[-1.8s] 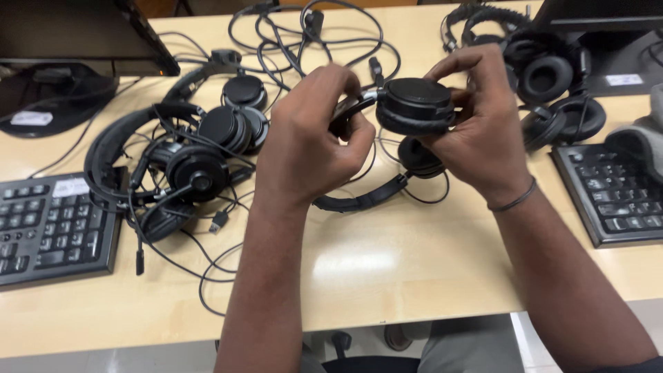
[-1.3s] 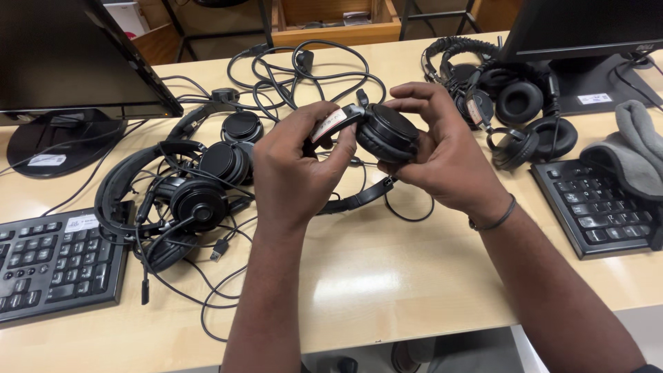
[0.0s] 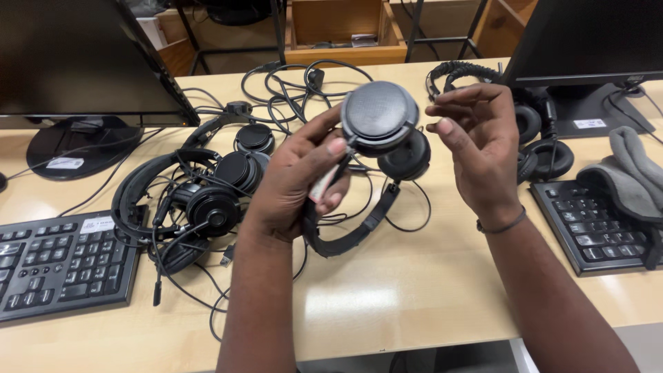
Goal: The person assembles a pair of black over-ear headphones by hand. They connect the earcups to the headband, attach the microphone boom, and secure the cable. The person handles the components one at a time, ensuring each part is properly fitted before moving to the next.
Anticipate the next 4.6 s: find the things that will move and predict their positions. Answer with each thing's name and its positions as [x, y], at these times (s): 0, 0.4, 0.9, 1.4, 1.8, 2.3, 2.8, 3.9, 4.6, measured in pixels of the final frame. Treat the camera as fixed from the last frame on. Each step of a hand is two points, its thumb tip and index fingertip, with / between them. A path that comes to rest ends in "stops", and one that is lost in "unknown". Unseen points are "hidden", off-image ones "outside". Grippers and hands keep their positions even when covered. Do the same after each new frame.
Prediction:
black headset with microphone boom and cable: [368, 140] [308, 107] [336, 122] [351, 130] [357, 138] [332, 119] [329, 126] [368, 164] [371, 153]
left hand: [342, 143]/[356, 105] [264, 122]/[288, 80] [290, 126]/[309, 87] [300, 125]/[317, 90] [319, 131]/[336, 100] [295, 122]/[311, 101] [294, 131]/[304, 124] [323, 145]/[336, 168] [401, 158]/[359, 144]
right hand: [442, 121]/[460, 95] [464, 107]/[416, 116] [464, 111]/[402, 108] [393, 217]/[375, 153] [380, 197]/[399, 151] [453, 111]/[423, 113] [427, 157]/[421, 106] [404, 146]/[407, 143] [401, 143]/[401, 143]

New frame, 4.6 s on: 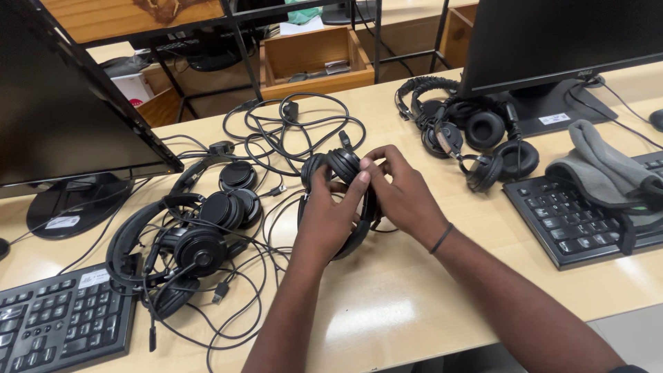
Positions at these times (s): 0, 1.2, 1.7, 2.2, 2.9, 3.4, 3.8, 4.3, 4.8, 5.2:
black headset with microphone boom and cable: [340, 176] [320, 164] [321, 164] [324, 165] [352, 184] [351, 184] [352, 183] [354, 181] [353, 182] [360, 177]
left hand: [365, 177]/[330, 167] [328, 180]/[300, 135] [318, 166]/[302, 132] [317, 169]/[311, 138] [340, 189]/[350, 155] [343, 186]/[355, 154] [345, 186]/[356, 155] [354, 206]/[356, 151] [354, 210]/[353, 152] [348, 234]/[363, 171]
right hand: [365, 163]/[368, 162] [350, 195]/[341, 163] [352, 202]/[334, 161] [361, 187]/[336, 168] [378, 152]/[364, 131] [378, 153]/[367, 135] [378, 153]/[369, 135] [378, 151]/[370, 131] [372, 163]/[369, 133] [385, 146]/[385, 124]

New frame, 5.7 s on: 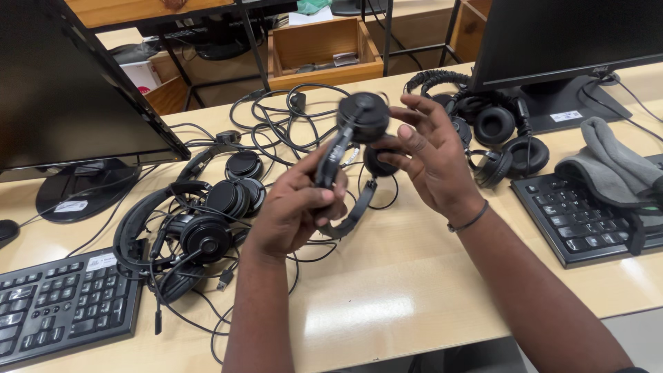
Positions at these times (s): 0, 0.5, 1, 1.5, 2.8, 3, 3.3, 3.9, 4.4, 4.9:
black headset with microphone boom and cable: [344, 147] [310, 118] [363, 165] [355, 164] [361, 167] [368, 168] [362, 177] [364, 201] [370, 201] [356, 192]
left hand: [328, 198]/[346, 140] [290, 194]/[309, 139] [314, 223]/[347, 170] [314, 193]/[338, 161] [343, 169]/[343, 160] [351, 174]/[354, 164] [357, 194]/[354, 177] [351, 193]/[343, 187] [343, 180]/[348, 169] [334, 167]/[330, 159]
right hand: [407, 129]/[406, 104] [413, 116]/[405, 120] [415, 121]/[404, 106] [413, 124]/[416, 97] [357, 198]/[362, 187] [373, 194]/[366, 177] [366, 183]/[382, 171] [390, 168]/[391, 157] [386, 191]/[377, 185] [370, 234]/[370, 225]

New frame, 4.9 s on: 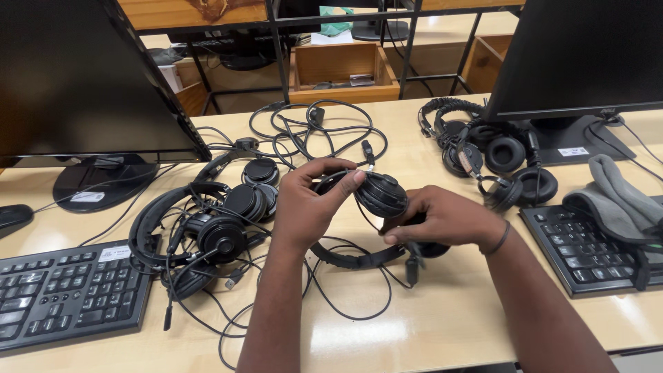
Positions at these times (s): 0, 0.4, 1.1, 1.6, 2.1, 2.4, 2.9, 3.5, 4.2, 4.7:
black headset with microphone boom and cable: [377, 202] [371, 198] [372, 203] [375, 206] [385, 211] [390, 214] [365, 184] [320, 167] [350, 188] [377, 206]
left hand: [361, 175]/[356, 169] [359, 173]/[351, 161] [356, 173]/[353, 175] [365, 200]/[362, 182] [374, 208]/[368, 180] [376, 210]/[378, 178] [341, 177]/[334, 155] [305, 159]/[291, 152] [337, 165]/[333, 170] [365, 200]/[361, 190]
right hand: [388, 244]/[386, 235] [377, 254]/[380, 250] [382, 159]/[374, 147] [377, 147]/[377, 145] [377, 136]/[379, 130] [371, 175]/[373, 168] [386, 183]/[379, 175] [335, 223]/[346, 221] [364, 188]/[360, 188] [368, 150]/[367, 150]

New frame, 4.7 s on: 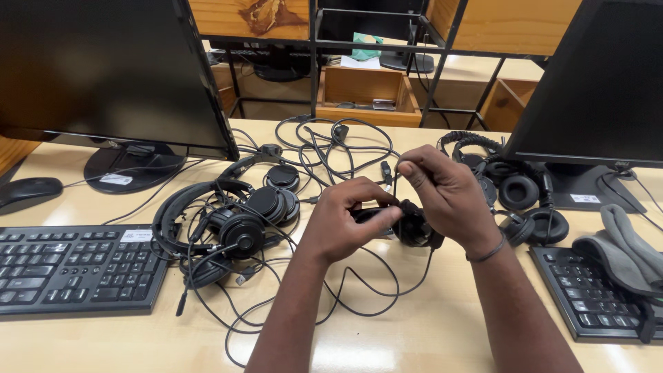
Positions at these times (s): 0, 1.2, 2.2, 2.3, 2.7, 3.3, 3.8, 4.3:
black headset with microphone boom and cable: [404, 223] [389, 207] [376, 183] [376, 182] [405, 223] [423, 232] [411, 210] [383, 188]
left hand: [394, 216]/[390, 206] [365, 190]/[358, 172] [357, 178]/[353, 169] [354, 173]/[360, 169] [384, 206]/[380, 203] [409, 238]/[411, 209] [384, 205]/[383, 176] [361, 179]/[354, 164]
right hand: [403, 169]/[401, 169] [402, 214]/[401, 223] [382, 221]/[373, 218] [384, 215]/[373, 215] [404, 198]/[392, 202] [407, 192]/[405, 191] [409, 227]/[394, 215] [384, 233]/[387, 244]

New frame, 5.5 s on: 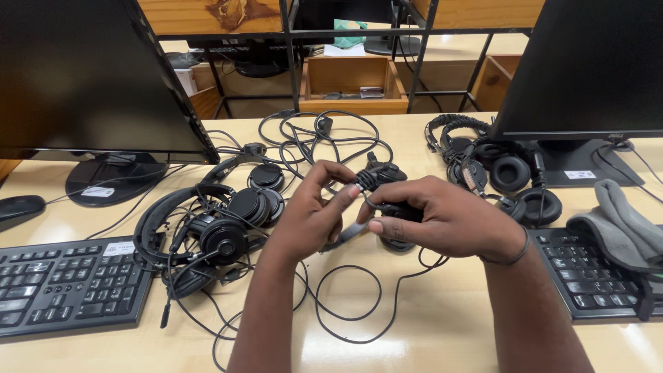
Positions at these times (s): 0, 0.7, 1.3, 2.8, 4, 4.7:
black headset with microphone boom and cable: [373, 186] [389, 227] [395, 229] [332, 161] [357, 175] [358, 185]
left hand: [357, 191]/[350, 177] [380, 237]/[372, 215] [377, 233]/[375, 203] [313, 157]/[303, 145] [359, 179]/[347, 171] [325, 167]/[329, 177]
right hand: [371, 230]/[365, 221] [382, 193]/[382, 194] [383, 195]/[388, 194] [354, 219]/[346, 219] [347, 229]/[342, 215] [354, 197]/[351, 178]

